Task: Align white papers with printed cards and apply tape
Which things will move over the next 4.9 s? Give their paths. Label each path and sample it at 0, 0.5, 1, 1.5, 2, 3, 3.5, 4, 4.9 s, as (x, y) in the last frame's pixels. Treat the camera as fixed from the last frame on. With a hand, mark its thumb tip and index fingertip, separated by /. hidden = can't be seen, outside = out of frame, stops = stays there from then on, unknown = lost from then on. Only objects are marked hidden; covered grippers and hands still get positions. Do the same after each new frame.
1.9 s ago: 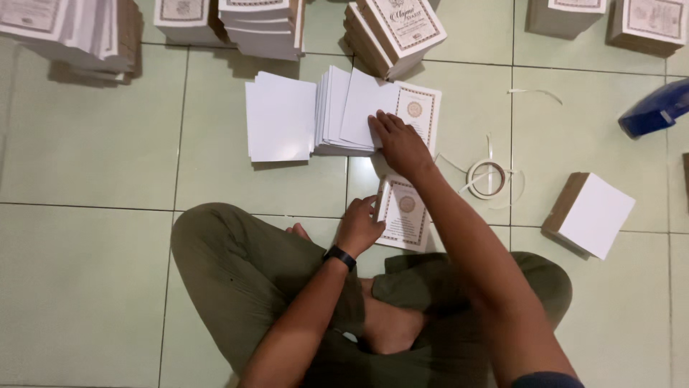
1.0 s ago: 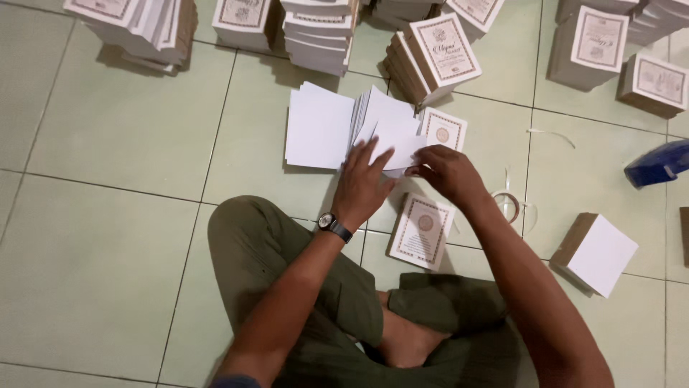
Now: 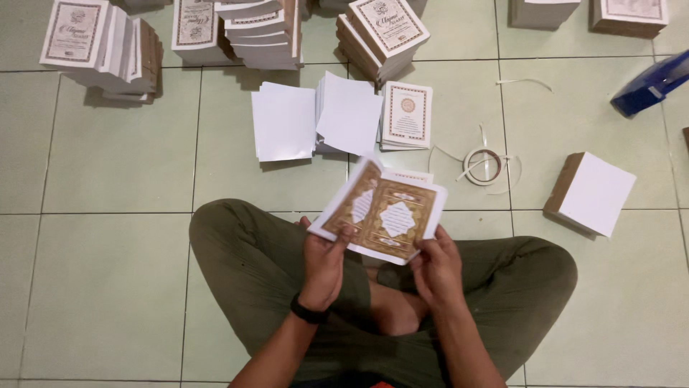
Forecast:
folded white sheet with ornate gold print inside: (379, 213) (385, 217) (385, 219) (418, 248) (457, 190) (426, 198) (407, 208) (406, 199) (404, 197)
thick printed booklet with brown spine: (409, 178) (409, 178) (409, 178) (409, 178) (400, 197) (388, 194) (398, 171) (375, 184) (374, 165)
left hand: (352, 225)/(337, 207) (340, 235)/(308, 207) (340, 239)/(314, 210) (406, 290)/(406, 272) (380, 195)/(375, 188) (383, 184)/(385, 183) (383, 196)/(380, 195) (376, 180)/(376, 181) (378, 180)/(379, 181)
right hand: (415, 239)/(417, 216) (435, 250)/(439, 221) (437, 251)/(436, 224) (432, 259)/(430, 245) (468, 196)/(472, 193) (437, 204)/(442, 196) (421, 207)/(423, 206) (425, 202)/(429, 199) (424, 200)/(427, 197)

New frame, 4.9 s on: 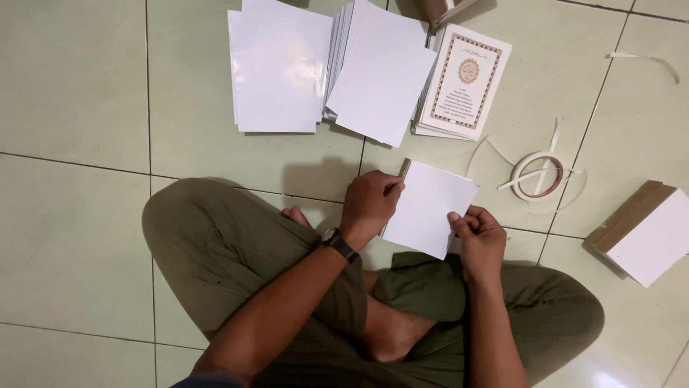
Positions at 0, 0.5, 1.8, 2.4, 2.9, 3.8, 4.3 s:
thick printed booklet with brown spine: (403, 172) (403, 170) (404, 172) (404, 173) (405, 176) (400, 211) (401, 215)
left hand: (401, 184)/(401, 181) (401, 183)/(400, 180) (403, 183)/(401, 180) (403, 183)/(402, 181) (402, 183)/(401, 181) (396, 205)/(394, 198) (396, 207)/(396, 199)

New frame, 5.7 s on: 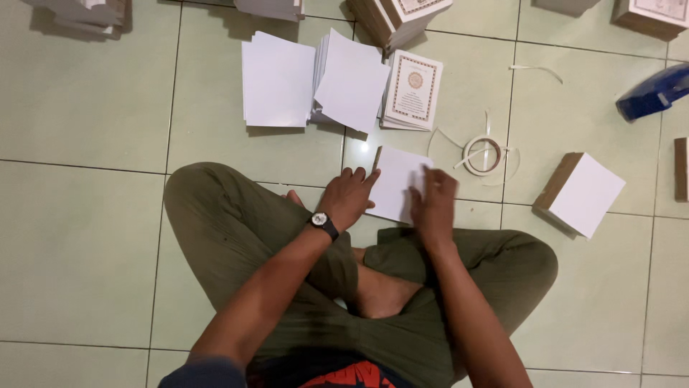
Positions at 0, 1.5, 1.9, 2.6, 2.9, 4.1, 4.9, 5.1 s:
thick printed booklet with brown spine: (377, 162) (376, 165) (396, 182) (409, 173) (402, 169) (398, 179) stops
left hand: (372, 202)/(377, 174) (368, 202)/(370, 176) (390, 174)/(373, 164) (370, 175)/(379, 145) (365, 174)/(375, 145) (377, 181)/(365, 161) (368, 177)/(367, 174) (371, 180)/(368, 173)
right hand: (415, 190)/(425, 166) (397, 167)/(419, 139) (412, 198)/(423, 189) (419, 185)/(432, 168) (416, 184)/(427, 165) (415, 186)/(423, 171) (424, 176)/(427, 168) (426, 175)/(429, 168)

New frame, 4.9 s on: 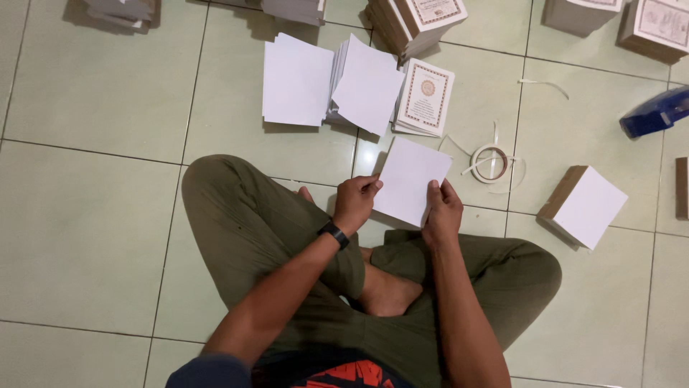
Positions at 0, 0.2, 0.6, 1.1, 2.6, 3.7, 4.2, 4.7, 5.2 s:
folded white sheet with ornate gold print inside: (412, 181) (414, 181) (413, 181) (413, 180) (402, 203) (428, 190) (437, 186) (454, 218) (531, 226)
thick printed booklet with brown spine: (410, 181) (412, 181) (411, 181) (411, 180) (410, 188) (430, 209) (439, 202) (463, 223) (529, 225)
left hand: (380, 180)/(378, 177) (382, 182)/(379, 176) (383, 183)/(378, 176) (389, 188)/(381, 172) (398, 198)/(397, 180) (418, 215)/(418, 205) (436, 219)/(431, 192) (473, 253)/(476, 241) (534, 214)/(510, 180)
right hand: (434, 181)/(436, 174) (436, 181)/(439, 175) (436, 183)/(438, 180) (438, 179)/(439, 174) (426, 191)/(431, 175) (426, 196)/(426, 174) (437, 195)/(422, 178) (444, 231)/(433, 215) (551, 240)/(557, 227)

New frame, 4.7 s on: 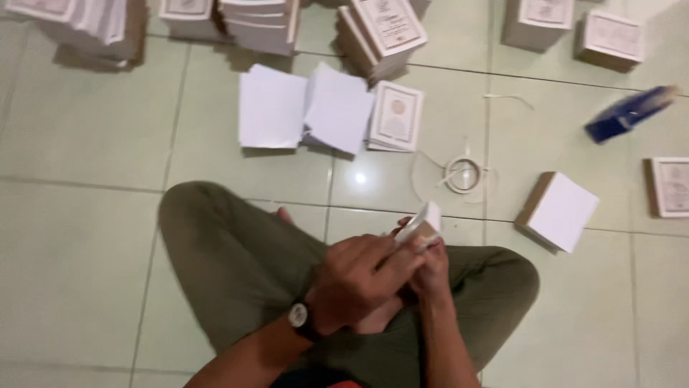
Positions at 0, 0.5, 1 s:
folded white sheet with ornate gold print inside: (413, 224) (500, 230) (577, 203)
thick printed booklet with brown spine: (422, 228) (498, 229) (573, 202)
left hand: (419, 254)/(422, 243) (499, 217)/(476, 186) (565, 189)/(542, 170)
right hand: (412, 239)/(402, 225) (521, 242)/(527, 229) (589, 218)/(596, 218)

